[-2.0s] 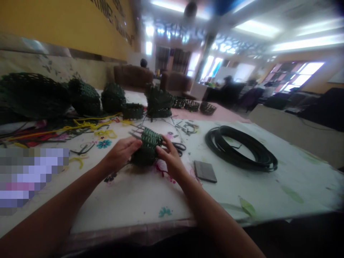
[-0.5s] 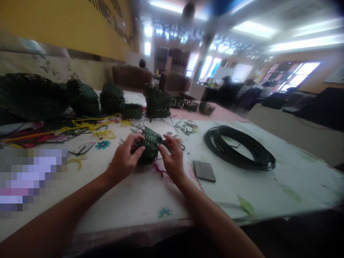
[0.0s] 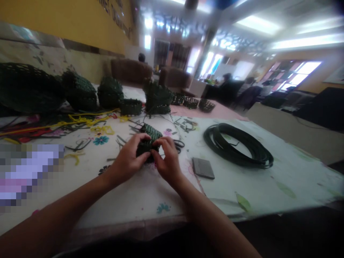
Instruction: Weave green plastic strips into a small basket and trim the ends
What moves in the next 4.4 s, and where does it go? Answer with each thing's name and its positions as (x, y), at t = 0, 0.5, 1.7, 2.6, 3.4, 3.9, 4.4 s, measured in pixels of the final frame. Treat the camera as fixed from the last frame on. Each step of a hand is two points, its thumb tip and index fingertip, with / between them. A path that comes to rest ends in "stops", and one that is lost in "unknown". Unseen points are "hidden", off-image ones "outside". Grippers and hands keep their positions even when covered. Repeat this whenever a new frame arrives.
small green woven basket with loose strip ends: (149, 143) (148, 143) (145, 141) (144, 140) (142, 138) (139, 141) (139, 142)
left hand: (148, 151)/(149, 139) (144, 142)/(145, 131) (144, 147)/(144, 143) (135, 134)/(135, 126) (124, 127)/(119, 121) (114, 120)/(110, 119) (128, 131)/(132, 126)
right hand: (154, 149)/(153, 148) (152, 148)/(155, 138) (145, 154)/(156, 129) (153, 146)/(159, 136) (152, 152)/(153, 141) (153, 149)/(154, 140) (151, 148)/(150, 149)

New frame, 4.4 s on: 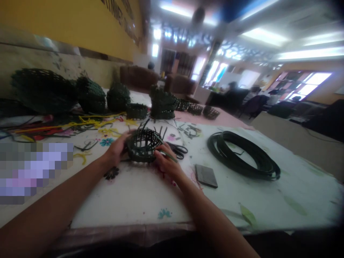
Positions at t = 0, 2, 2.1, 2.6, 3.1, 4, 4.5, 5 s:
small green woven basket with loose strip ends: (144, 145) (142, 155) (141, 155) (141, 156) (138, 147) (140, 142) (138, 144) (143, 138)
left hand: (134, 135)/(138, 130) (133, 138)/(137, 133) (133, 138)/(137, 132) (132, 137)/(136, 132) (126, 134)/(130, 130) (127, 127)/(133, 128) unknown
right hand: (155, 152)/(154, 153) (158, 147)/(152, 139) (157, 147)/(152, 139) unknown

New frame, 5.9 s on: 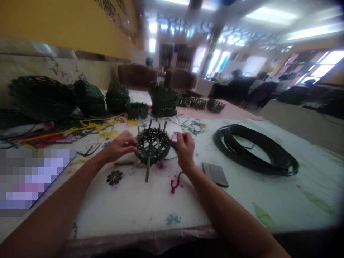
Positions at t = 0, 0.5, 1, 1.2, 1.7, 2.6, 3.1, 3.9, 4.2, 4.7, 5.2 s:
left hand: (139, 149)/(137, 149) (139, 149)/(141, 149) (141, 148)/(139, 144) (143, 147)/(139, 141) (145, 148)/(138, 140) (144, 152)/(137, 151) (142, 154)/(134, 153) (142, 154)/(137, 151) (141, 156)/(142, 154) (142, 158)/(141, 154) (140, 159)/(145, 153)
right hand: (176, 133)/(177, 139) (166, 137)/(167, 128) (164, 140)/(170, 127) (163, 142)/(169, 127) (163, 142)/(169, 128) (160, 145)/(167, 129) (160, 146)/(166, 130) (158, 147)/(164, 131) (158, 147)/(164, 131) (156, 150)/(162, 132) (156, 150)/(162, 133)

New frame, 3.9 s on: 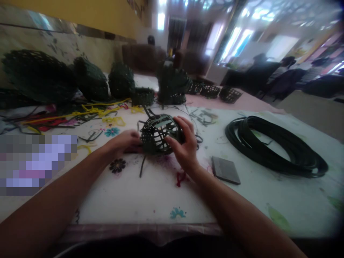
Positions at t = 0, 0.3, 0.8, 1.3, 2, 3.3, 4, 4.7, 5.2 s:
left hand: (147, 143)/(141, 139) (145, 145)/(146, 143) (146, 147)/(145, 143) (144, 148)/(149, 142) (144, 147)/(147, 144) (148, 145)/(149, 142) (145, 139)/(141, 139) (144, 143)/(139, 141) (143, 143)/(139, 141)
right hand: (165, 136)/(173, 118) (165, 136)/(173, 118) (163, 139)/(170, 118) (163, 139)/(170, 119) (162, 140)/(170, 119) (158, 142)/(166, 121) (168, 133)/(177, 118) stops

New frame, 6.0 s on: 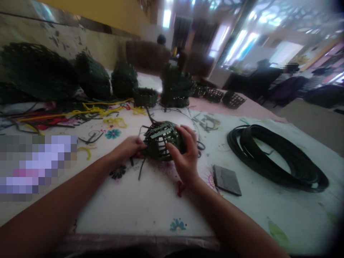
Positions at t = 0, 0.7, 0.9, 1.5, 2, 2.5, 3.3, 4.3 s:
small green woven basket with loose strip ends: (163, 141) (164, 141) (164, 141) (164, 141) (163, 142) (163, 142) (148, 125) (157, 117)
black-handled scissors: (200, 147) (200, 147) (200, 147) (200, 147) (200, 147) (200, 147) (184, 141) (188, 143)
left hand: (147, 146)/(142, 146) (147, 148)/(146, 148) (148, 148)/(146, 148) (144, 151)/(146, 149) (145, 150)/(147, 149) (145, 151)/(148, 148) (138, 136)/(135, 135) (137, 127)/(137, 123)
right hand: (168, 143)/(175, 128) (170, 143)/(177, 128) (171, 142)/(178, 127) (172, 143)/(178, 127) (170, 145)/(177, 128) (170, 145)/(178, 128) (191, 145)/(190, 139) (183, 144)/(183, 139)

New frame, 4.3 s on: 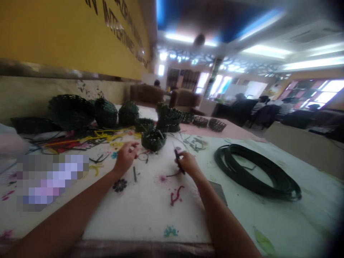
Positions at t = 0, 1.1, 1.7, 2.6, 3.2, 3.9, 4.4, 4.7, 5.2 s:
small green woven basket with loose strip ends: (154, 140) (152, 145) (148, 151) (150, 157) (151, 155) stops
black-handled scissors: (178, 159) (160, 160) (155, 164) (167, 161) (156, 167) stops
left hand: (139, 147)/(139, 144) (144, 145)/(143, 145) (145, 146)/(146, 147) (142, 143)/(141, 145) (146, 145)/(145, 146) stops
right hand: (176, 161)/(175, 157) (154, 166)/(156, 163) (149, 173)/(153, 163) (157, 168)/(163, 152) (149, 175)/(153, 162) (148, 175)/(153, 162) (148, 176)/(153, 163) (147, 176)/(154, 162) (148, 173)/(152, 167)

